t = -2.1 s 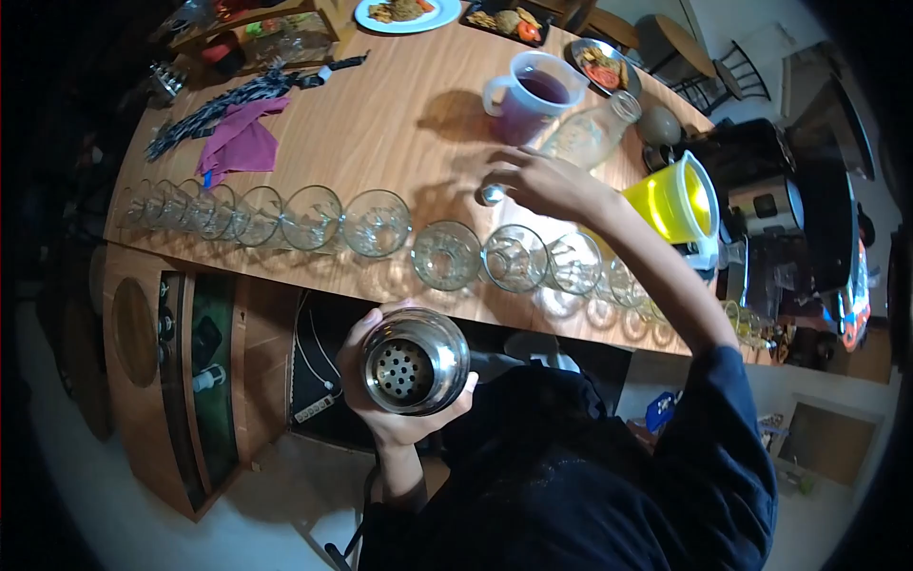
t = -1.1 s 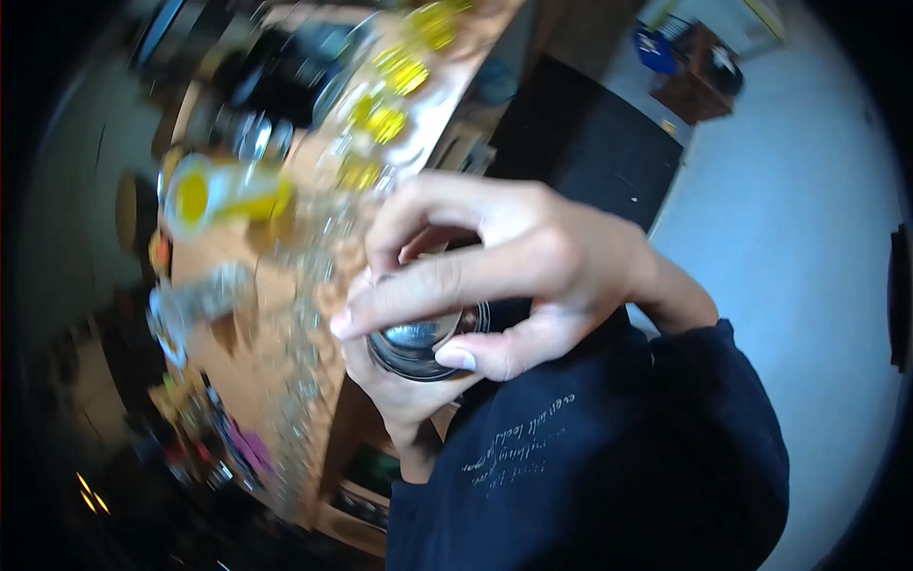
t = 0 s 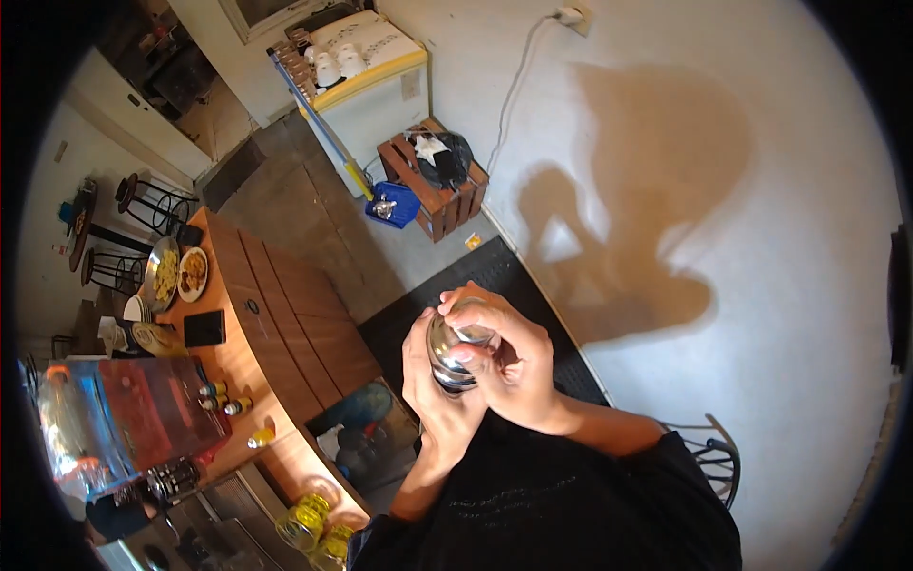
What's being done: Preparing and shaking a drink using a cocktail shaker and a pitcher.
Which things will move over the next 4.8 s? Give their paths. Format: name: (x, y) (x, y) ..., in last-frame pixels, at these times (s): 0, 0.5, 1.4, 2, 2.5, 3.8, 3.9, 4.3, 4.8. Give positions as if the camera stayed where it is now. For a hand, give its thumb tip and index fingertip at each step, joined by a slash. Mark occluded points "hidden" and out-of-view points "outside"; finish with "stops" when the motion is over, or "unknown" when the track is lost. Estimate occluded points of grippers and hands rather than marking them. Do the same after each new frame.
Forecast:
steel cocktail shaker: (454, 357) (304, 195) (168, 127) (141, 156) (111, 208) (86, 345) (86, 357) (87, 404) (111, 453)
small steel shaker cap: (472, 328) (302, 166) (161, 117) (133, 153) (106, 204) (84, 340) (81, 353) (82, 398) (106, 445)
left hand: (491, 346)/(427, 312) (341, 207)/(301, 178) (188, 119)/(169, 129) (155, 148)/(138, 169) (123, 201)/(110, 210) (90, 344)/(82, 348) (92, 355)/(84, 356) (92, 402)/(83, 401) (115, 451)/(107, 449)
right hand: (451, 351)/(452, 317) (304, 185)/(288, 156) (157, 120)/(162, 116) (132, 155)/(134, 156) (107, 206)/(106, 203) (83, 344)/(84, 333) (82, 355)/(81, 353) (84, 403)/(82, 398) (107, 452)/(106, 443)

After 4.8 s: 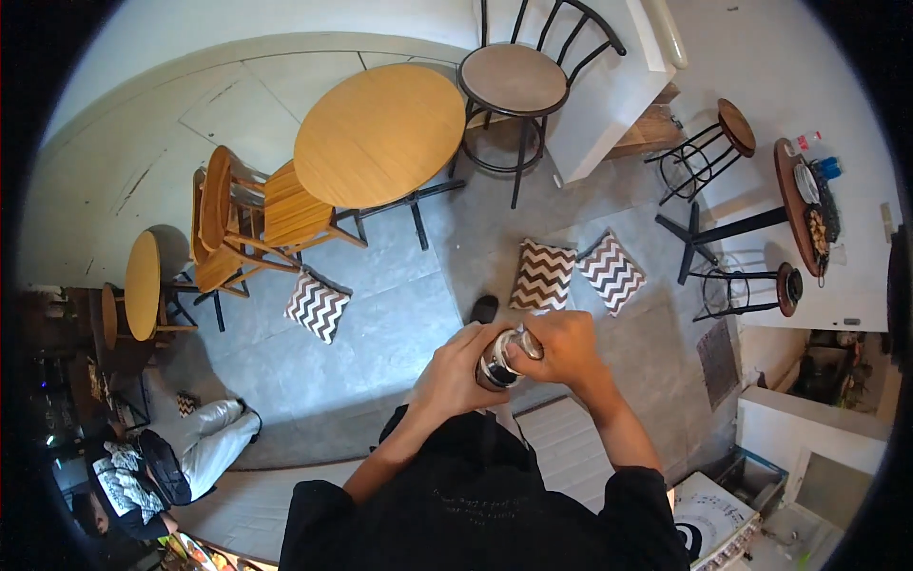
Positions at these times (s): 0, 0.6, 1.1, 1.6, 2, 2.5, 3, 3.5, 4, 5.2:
steel cocktail shaker: (501, 364) (373, 355) (244, 276) (176, 233) (151, 243) (145, 230) (192, 205) (277, 208) (431, 145) (614, 173)
small steel shaker cap: (525, 344) (388, 338) (251, 257) (171, 218) (145, 231) (140, 219) (187, 190) (280, 193) (443, 132) (636, 149)
left hand: (505, 387)/(508, 324) (394, 375)/(383, 319) (255, 300)/(254, 247) (191, 237)/(185, 216) (163, 247)/(160, 232) (158, 239)/(155, 215) (207, 233)/(210, 191) (286, 244)/(304, 194) (443, 181)/(455, 135) (562, 193)/(549, 103)
right hand: (505, 349)/(529, 334) (366, 356)/(401, 332) (240, 279)/(252, 247) (166, 235)/(168, 218) (141, 245)/(144, 237) (132, 231)/(144, 214) (175, 210)/(185, 186) (259, 205)/(276, 184) (424, 135)/(441, 122) (621, 167)/(625, 151)

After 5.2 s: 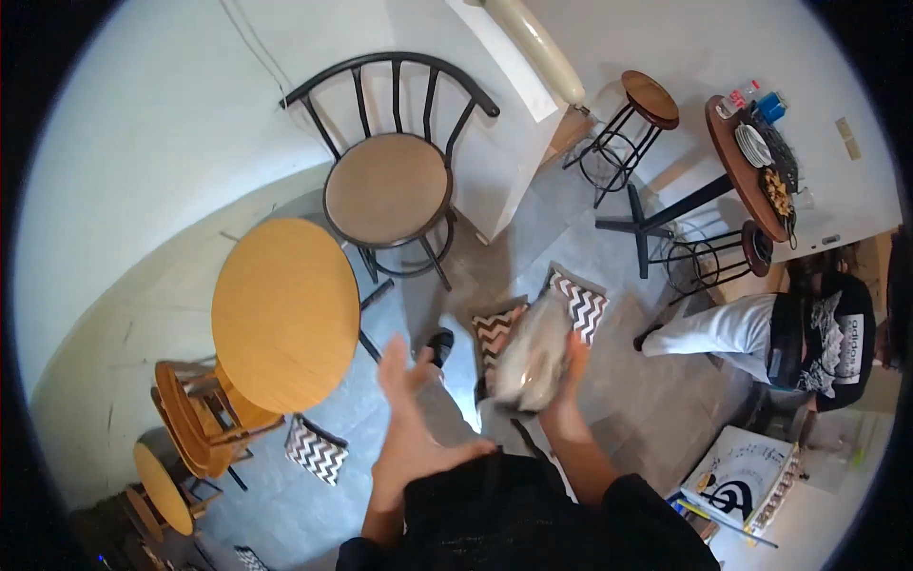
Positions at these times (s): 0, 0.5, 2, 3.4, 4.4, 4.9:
steel cocktail shaker: (532, 354) (475, 356) (581, 348) (772, 502) outside outside
small steel shaker cap: (552, 301) (535, 281) (551, 306) (762, 523) outside outside
left hand: (480, 418)/(424, 330) (357, 452)/(378, 396) (550, 419)/(523, 379) (784, 479)/(765, 519) (756, 566)/outside outside
right hand: (538, 355)/(540, 298) (504, 353)/(548, 257) (572, 323)/(544, 298) (770, 520)/(751, 521) outside outside

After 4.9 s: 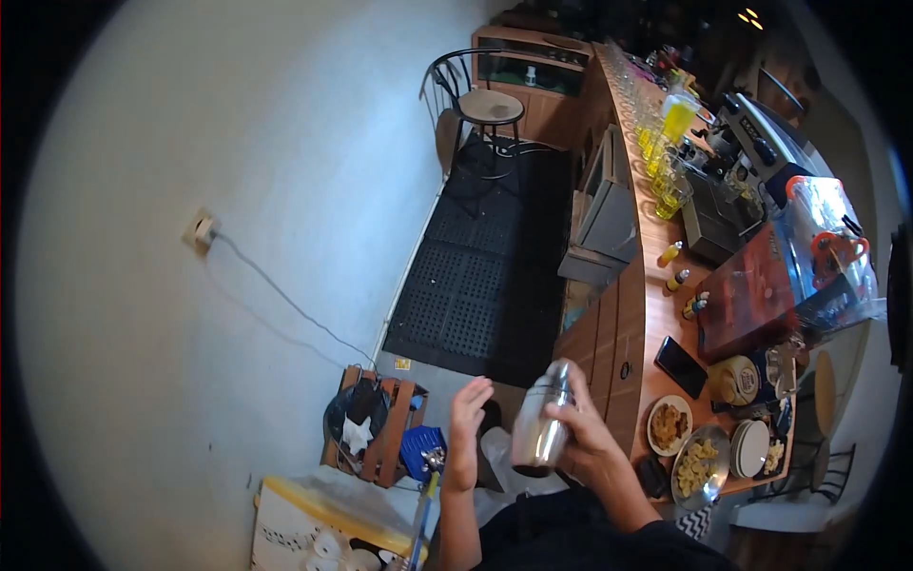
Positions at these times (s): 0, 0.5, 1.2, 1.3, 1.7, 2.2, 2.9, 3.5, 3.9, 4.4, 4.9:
steel cocktail shaker: (542, 424) (569, 127) (569, 82) (579, 66) (582, 88) (614, 65) (615, 61) (630, 87) (635, 94) stops
small steel shaker cap: (559, 373) (602, 89) (594, 70) (600, 53) (596, 83) (619, 60) (625, 76) (630, 91) (646, 101) stops
left hand: (468, 423)/(483, 377) (445, 198)/(472, 186) (501, 81)/(531, 88) (507, 74)/(537, 83) (558, 70)/(573, 81) (606, 59)/(623, 78) (597, 66)/(623, 79) (634, 82)/(637, 102) (648, 94)/(639, 110) stops
right hand: (550, 404)/(560, 368) (606, 114)/(586, 99) (583, 71)/(590, 78) (582, 56)/(600, 60) (583, 81)/(597, 86) (604, 58)/(621, 58) (622, 53)/(626, 58) (635, 92)/(635, 100) (648, 100)/(646, 105) stops

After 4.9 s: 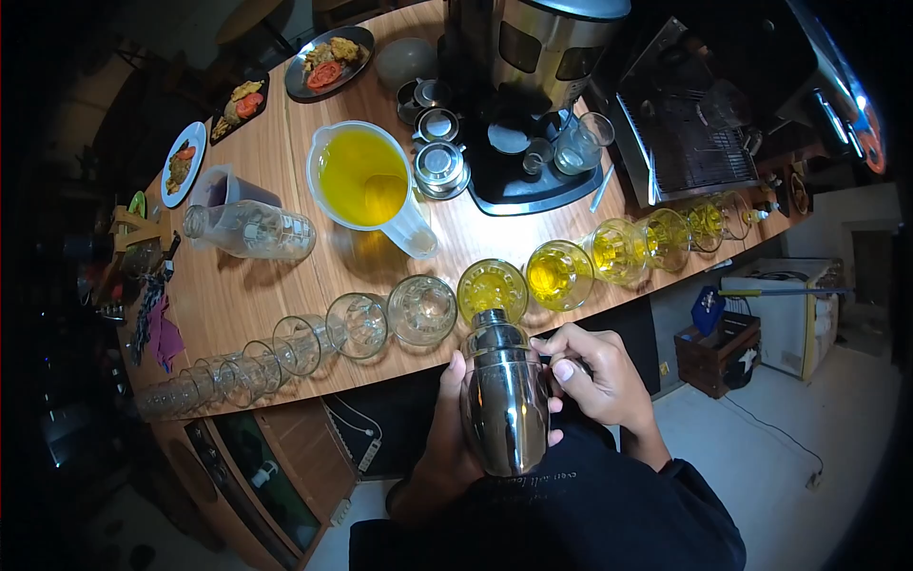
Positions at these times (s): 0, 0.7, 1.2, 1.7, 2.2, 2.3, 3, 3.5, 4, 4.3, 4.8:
steel cocktail shaker: (504, 397) (501, 378) (510, 392) (512, 383) (510, 380) (508, 379) (492, 409) (361, 428) (272, 401) (248, 383) (225, 361)
small steel shaker cap: (551, 370) (549, 368) (552, 376) (561, 370) (558, 360) (557, 356) (555, 364) (409, 334) (341, 245) (362, 252) (324, 258)
left hand: (445, 349)/(535, 351) (504, 385)/(495, 341) (478, 364)/(531, 357) (465, 350)/(537, 349) (451, 350)/(534, 348) (450, 350)/(530, 345) (531, 452)/(463, 366) (402, 476)/(337, 384) (297, 436)/(256, 367) (270, 417)/(236, 352) (241, 392)/(215, 330)
right hand: (551, 366)/(551, 361) (536, 369)/(537, 354) (549, 369)/(540, 350) (551, 370)/(541, 342) (551, 370)/(535, 333) (551, 370)/(533, 332) (544, 394)/(528, 350) (418, 360)/(416, 305) (352, 258)/(345, 233) (375, 260)/(365, 237) (352, 274)/(340, 245)

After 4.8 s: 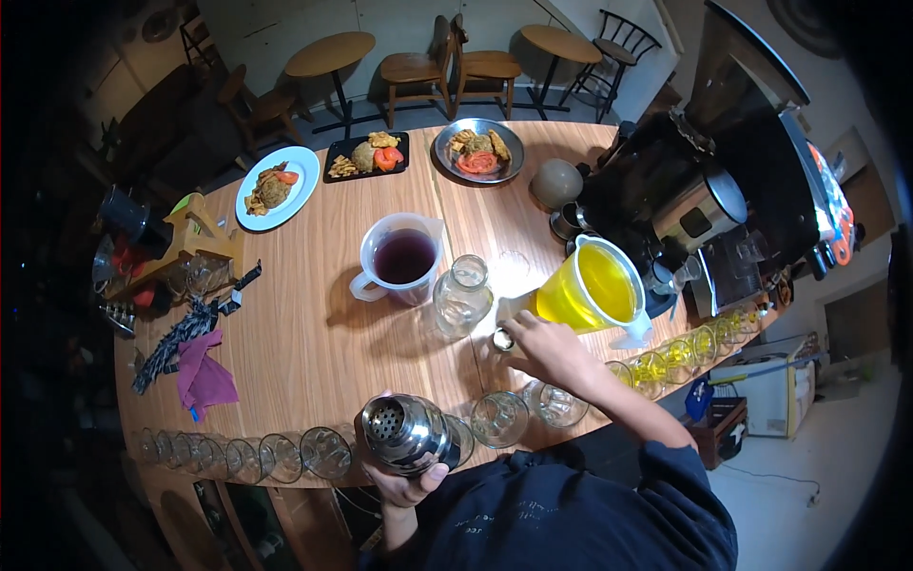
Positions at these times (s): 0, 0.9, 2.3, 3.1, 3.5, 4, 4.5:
steel cocktail shaker: (405, 434) (466, 405) (491, 418) (467, 460) (464, 450) (466, 443) (475, 449)
plastic pitcher of yellow drink: (591, 291) (582, 293) (667, 315) (629, 420) stops
left hand: (440, 468)/(378, 397) (513, 431)/(431, 369) (546, 449)/(467, 359) (522, 486)/(441, 409) (513, 477)/(438, 406) (508, 465)/(439, 398) (530, 478)/(460, 405)
right hand: (519, 357)/(511, 330) (594, 331)/(601, 311) (754, 388)/(738, 316) (723, 489)/(724, 412) (716, 489)/(725, 398) (716, 487)/(734, 383) (718, 490)/(733, 390)

